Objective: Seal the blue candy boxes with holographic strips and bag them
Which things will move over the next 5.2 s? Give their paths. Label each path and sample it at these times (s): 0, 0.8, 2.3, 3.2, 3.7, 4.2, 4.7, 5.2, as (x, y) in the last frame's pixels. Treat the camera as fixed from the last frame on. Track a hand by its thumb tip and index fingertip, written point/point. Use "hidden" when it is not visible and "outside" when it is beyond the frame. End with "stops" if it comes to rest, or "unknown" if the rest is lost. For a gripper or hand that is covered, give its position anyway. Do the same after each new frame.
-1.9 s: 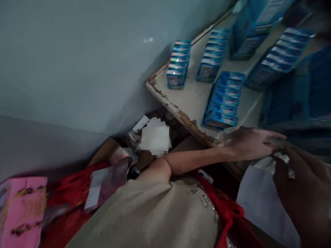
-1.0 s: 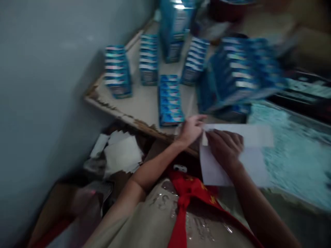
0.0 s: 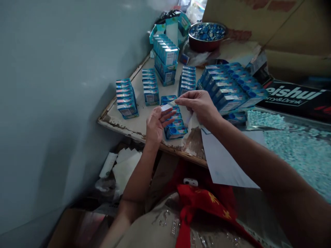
white backing sheet of holographic strips: (233, 158) (233, 158) (233, 158) (233, 158) (242, 153) (237, 158) (244, 156) (240, 149)
holographic strip: (167, 107) (164, 98) (170, 96) stops
holographic strip: (201, 132) (171, 107) (165, 100) (168, 101) (171, 102) stops
left hand: (160, 104)/(165, 107) (160, 95)/(157, 98) (160, 100)/(157, 106) (160, 109)/(158, 111) (225, 120)/(226, 118) (219, 132)/(213, 133) (216, 131)/(214, 133) (205, 126)/(207, 126)
right hand: (174, 100)/(179, 103) (167, 96)/(171, 99) (170, 99)/(176, 95) (172, 100)/(177, 96) (236, 129)/(232, 118) (241, 145)/(234, 147) (220, 134)/(214, 128) (234, 141)/(231, 145)

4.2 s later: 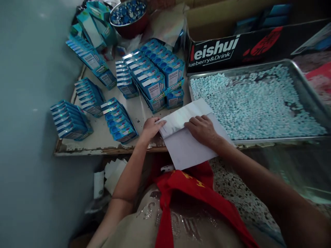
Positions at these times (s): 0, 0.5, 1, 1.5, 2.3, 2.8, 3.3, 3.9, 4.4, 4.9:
white backing sheet of holographic strips: (192, 136) (189, 136) (179, 132) (173, 141) (173, 141) (173, 141) (173, 141) (173, 141) (173, 141) (177, 136)
holographic strip: hidden hidden hidden (126, 126) (108, 121) (115, 120) stops
holographic strip: hidden hidden hidden hidden hidden hidden (104, 127) (108, 129) (115, 126) (117, 123)
left hand: (166, 121)/(164, 123) (161, 122)/(162, 124) (155, 120)/(158, 118) (119, 129)/(131, 131) (102, 123)/(107, 127) (113, 129)/(113, 132) (94, 132)/(105, 135) (101, 131)/(104, 137) (110, 130)/(112, 136) (124, 141)/(124, 141)
right hand: (189, 124)/(187, 127) (165, 124)/(161, 119) (163, 132)/(165, 135) unknown

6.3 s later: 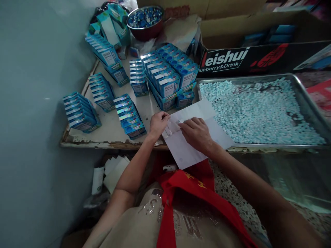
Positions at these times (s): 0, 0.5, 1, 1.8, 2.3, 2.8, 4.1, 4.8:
white backing sheet of holographic strips: (194, 135) (187, 135) stops
holographic strip: (179, 123) (154, 122) (127, 133) (128, 126) stops
holographic strip: hidden (173, 130) hidden hidden (128, 138) (130, 137) (126, 134) (131, 132)
left hand: (168, 117)/(170, 118) (140, 117)/(155, 123) (121, 135)/(124, 140) (127, 131)/(122, 135) (120, 141)/(124, 144) (125, 139)/(123, 145) (123, 137)/(118, 139) (128, 137)/(127, 140)
right hand: (182, 128)/(179, 128) (159, 115)/(167, 119) (126, 129)/(135, 131) (128, 122)/(138, 120) (107, 121)/(129, 120) (122, 130)/(134, 119) (130, 129)/(133, 123) (131, 129)/(140, 121)

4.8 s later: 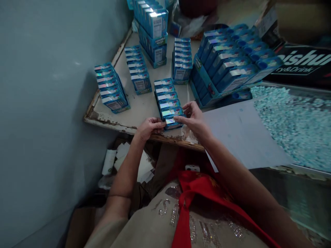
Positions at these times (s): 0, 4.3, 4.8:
tray of blue candy boxes: (222, 61) hidden (187, 32)
tray of blue candy boxes: (204, 88) (204, 88) (206, 79)
right hand: (174, 117)/(184, 110) (229, 101)/(225, 92) (225, 88)/(215, 90)

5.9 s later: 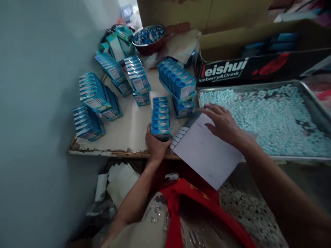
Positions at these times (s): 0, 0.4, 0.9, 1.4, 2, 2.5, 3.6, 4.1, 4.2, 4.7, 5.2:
white backing sheet of holographic strips: (209, 148) (206, 146) (215, 149) (217, 157) (214, 155) (212, 153) (200, 152) stops
tray of blue candy boxes: (161, 118) (156, 128) stops
holographic strip: hidden hidden hidden hidden hidden (205, 127) (157, 111) (149, 110) (149, 110) (151, 111) (154, 107)
holographic strip: hidden hidden hidden hidden hidden hidden (172, 128) (158, 120) (159, 119) (159, 118) (156, 110)
left hand: (169, 139)/(151, 123) (159, 137)/(162, 127) (195, 132)/(193, 131) (198, 131)/(201, 131) (199, 128)/(201, 130) (195, 128)/(198, 129) (152, 109)/(151, 110) (144, 110)/(142, 106) (144, 111)/(142, 107) (148, 110)/(143, 111) (146, 111)/(145, 110)
right hand: (207, 124)/(198, 111) (207, 116)/(203, 99) (217, 126)/(212, 127) (213, 127)/(207, 122) (210, 130)/(202, 127) (208, 133)/(205, 133) (160, 107)/(166, 112) (152, 109)/(157, 110) (153, 109)/(157, 111) (155, 111)/(158, 112) (148, 95)/(157, 99)

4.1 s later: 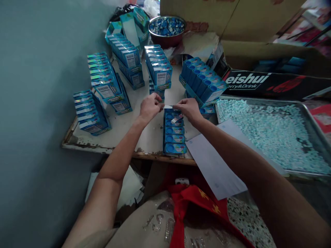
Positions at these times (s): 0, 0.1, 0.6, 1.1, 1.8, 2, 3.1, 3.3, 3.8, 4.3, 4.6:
white backing sheet of holographic strips: (222, 160) (222, 160) (222, 160) (222, 160) (222, 160) (222, 160) (222, 160) (228, 154) (224, 158) (235, 159) (228, 154)
holographic strip: (177, 119) (177, 119) (177, 117) (180, 109) (173, 107) (172, 108) (172, 113) (174, 111) stops
left hand: (163, 106)/(162, 102) (162, 107)/(161, 102) (166, 107)/(160, 108) (175, 109)/(169, 107) (170, 107)/(168, 109) (169, 106)/(165, 110) (167, 116)/(158, 118) (171, 111)/(166, 111) (220, 131)/(218, 132) (235, 131)/(237, 131) (228, 125)/(228, 127)
right hand: (173, 106)/(177, 109) (172, 107)/(176, 109) (173, 109)/(178, 111) (175, 90)/(185, 96) (173, 101)/(182, 99) (174, 106)/(182, 100) (180, 114)/(182, 109) (203, 122)/(199, 118) (228, 152)/(220, 140) (246, 128)/(234, 126) (245, 136)/(234, 134)

